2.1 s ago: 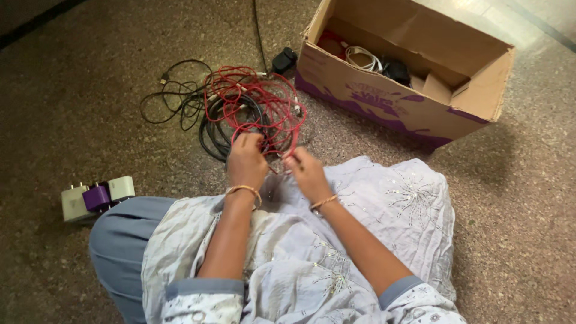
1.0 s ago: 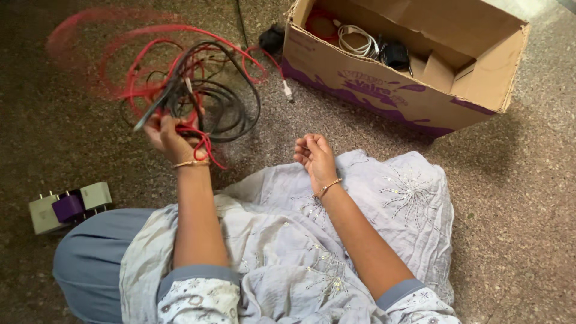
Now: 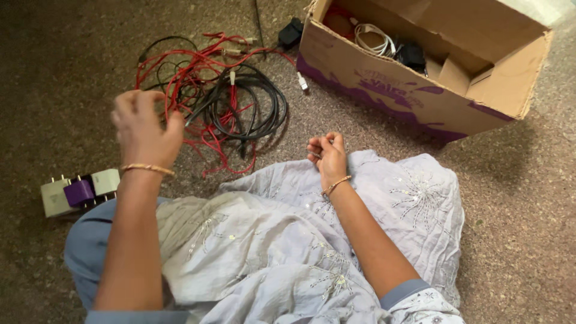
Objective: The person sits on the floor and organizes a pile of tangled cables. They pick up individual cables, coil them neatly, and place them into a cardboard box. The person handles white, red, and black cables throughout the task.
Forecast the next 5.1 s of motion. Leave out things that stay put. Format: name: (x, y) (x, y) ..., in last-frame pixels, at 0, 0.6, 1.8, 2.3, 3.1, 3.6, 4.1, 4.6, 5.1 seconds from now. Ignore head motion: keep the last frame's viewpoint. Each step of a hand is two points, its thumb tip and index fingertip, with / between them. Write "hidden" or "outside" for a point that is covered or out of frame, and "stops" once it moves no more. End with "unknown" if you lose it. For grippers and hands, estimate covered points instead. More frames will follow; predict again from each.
red cable: (198, 90) (204, 98) (215, 96) (209, 96) (209, 98) (211, 96) (212, 97) (221, 85) (215, 95)
left hand: (173, 119)/(153, 99) (222, 141)/(213, 126) (230, 118)/(236, 129) (268, 141)/(270, 150) (268, 130)/(268, 134) (266, 155)/(280, 148) (254, 163)/(263, 155) (226, 112)/(235, 104) (290, 144)/(289, 115)
right hand: (324, 138)/(326, 137) (325, 139)/(327, 137) (310, 135)/(302, 136) (303, 137)/(288, 142) (287, 159)/(280, 158) (316, 133)/(307, 129) (335, 128)/(329, 124) (305, 138)/(296, 141) (296, 144)/(288, 142)

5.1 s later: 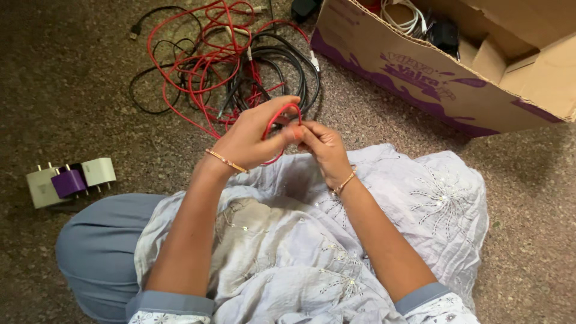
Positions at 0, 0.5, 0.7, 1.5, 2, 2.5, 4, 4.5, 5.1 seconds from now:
red cable: (212, 72) (212, 71) (212, 71) (208, 73) (213, 77) (221, 84) (217, 81) stops
left hand: (298, 133)/(297, 99) (260, 86)/(280, 102) (266, 89)/(277, 108) (286, 95)/(286, 97) (272, 119)/(279, 118) (257, 130)/(261, 126) (269, 118)/(273, 101) (263, 111)/(277, 102) (285, 139)/(299, 122)
right hand: (302, 130)/(292, 127) (289, 142)/(287, 141) (280, 153)/(279, 148) (285, 142)/(287, 133) (316, 118)/(313, 117) (285, 165)/(282, 163) (299, 136)/(288, 129) (290, 142)/(298, 122) (305, 129)/(302, 119)

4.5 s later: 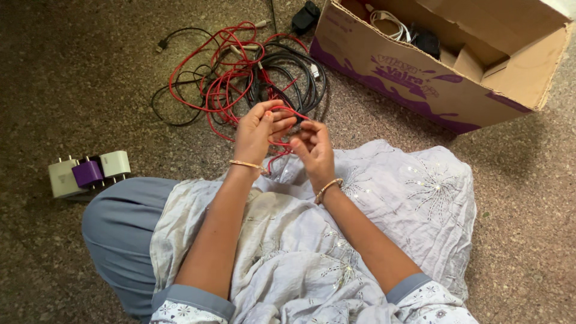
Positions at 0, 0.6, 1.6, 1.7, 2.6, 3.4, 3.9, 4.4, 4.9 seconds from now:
left hand: (270, 112)/(282, 104) (289, 137)/(302, 121) (278, 136)/(287, 128) (275, 134)/(286, 126) (301, 141)/(299, 130) (293, 122)/(293, 119) (288, 122)/(291, 112) (294, 132)/(302, 126) (291, 138)/(301, 131)
right hand: (294, 140)/(302, 122) (307, 130)/(305, 120) (297, 146)/(291, 143) (299, 151)/(294, 140) (312, 134)/(306, 141) (306, 140)/(306, 132) (302, 142)/(298, 131) (309, 130)/(307, 123) (317, 125)/(315, 123)

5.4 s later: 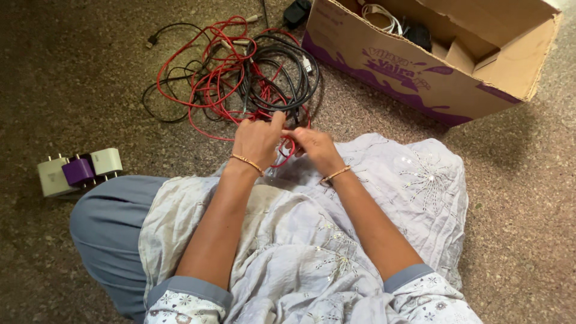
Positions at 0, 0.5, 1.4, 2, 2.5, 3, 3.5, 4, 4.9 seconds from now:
red cable: (223, 83) (224, 85) (225, 84) (230, 87) (242, 103) (262, 94) (260, 91) (270, 100) (246, 83)
left hand: (273, 136)/(278, 123) (279, 137)/(282, 136) (288, 131)/(295, 122) (199, 133)/(207, 137) (252, 209)/(273, 223) (262, 133)/(266, 114) (271, 112)/(275, 106) (259, 115)/(260, 109) (216, 87)/(220, 82)
right hand: (297, 135)/(286, 133) (297, 144)/(286, 140) (320, 116)/(310, 128) (296, 132)/(290, 124) (251, 160)/(247, 151) (285, 116)/(280, 106) (285, 116)/(286, 112) (362, 119)/(367, 118) (389, 91)/(385, 80)

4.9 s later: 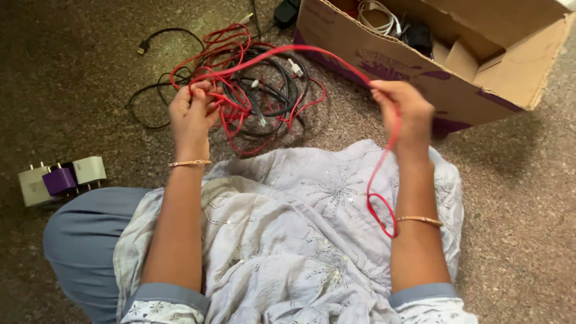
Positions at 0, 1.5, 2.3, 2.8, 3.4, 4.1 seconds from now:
red cable: (236, 90) (253, 103) (263, 101) (266, 105) (262, 114) (260, 119)
left hand: (206, 92)/(211, 87) (231, 85)/(226, 88) (269, 116)/(270, 109) (265, 121)/(267, 107) (273, 143)/(272, 121) (254, 143)/(257, 111)
right hand: (386, 100)/(382, 87) (290, 148)/(296, 136) (269, 133)/(275, 123) (275, 124)/(280, 119) (302, 142)/(301, 136) (567, 106)/(548, 107)

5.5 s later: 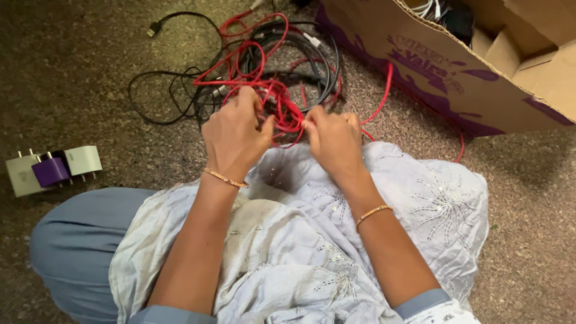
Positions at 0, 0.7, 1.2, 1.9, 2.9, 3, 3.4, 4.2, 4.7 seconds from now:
red cable: (281, 106) (279, 123) (282, 154) stops
left hand: (272, 118)/(254, 111) (280, 167)/(283, 155) (280, 196)/(274, 183) (278, 187)/(269, 183) (88, 258)/(89, 259) (28, 292)/(26, 292) outside (165, 260)/(163, 258) outside
right hand: (303, 123)/(310, 122) (299, 138)/(292, 124) (300, 191)/(302, 183) (303, 184)/(313, 181) (385, 177)/(381, 176) (372, 189)/(366, 187) (328, 220)/(328, 215) (338, 201)/(339, 196) (325, 268)/(318, 276)

